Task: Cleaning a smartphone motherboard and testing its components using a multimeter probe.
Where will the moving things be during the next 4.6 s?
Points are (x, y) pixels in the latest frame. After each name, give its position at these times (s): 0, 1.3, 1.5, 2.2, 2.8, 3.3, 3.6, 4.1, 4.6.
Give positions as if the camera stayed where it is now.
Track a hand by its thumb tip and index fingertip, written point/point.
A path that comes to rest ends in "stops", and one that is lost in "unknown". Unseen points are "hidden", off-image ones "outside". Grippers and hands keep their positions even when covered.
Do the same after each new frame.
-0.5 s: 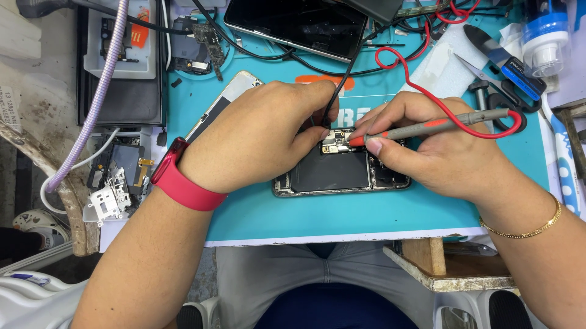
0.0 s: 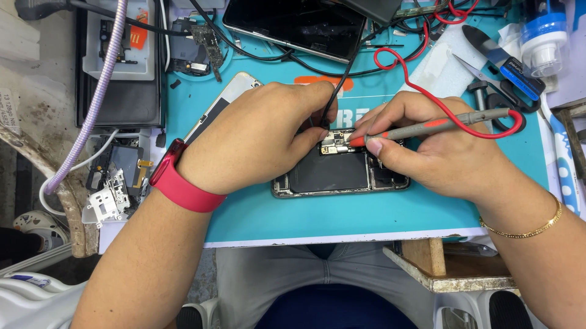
grey and red multimeter probe: (427, 128) (429, 126) (429, 127) (430, 127) (435, 113) (428, 121) stops
right hand: (368, 144)/(376, 138) (370, 143)/(375, 137) (370, 144)/(375, 137) (371, 143)/(376, 136) (375, 129)/(379, 124) (369, 138)/(378, 134) stops

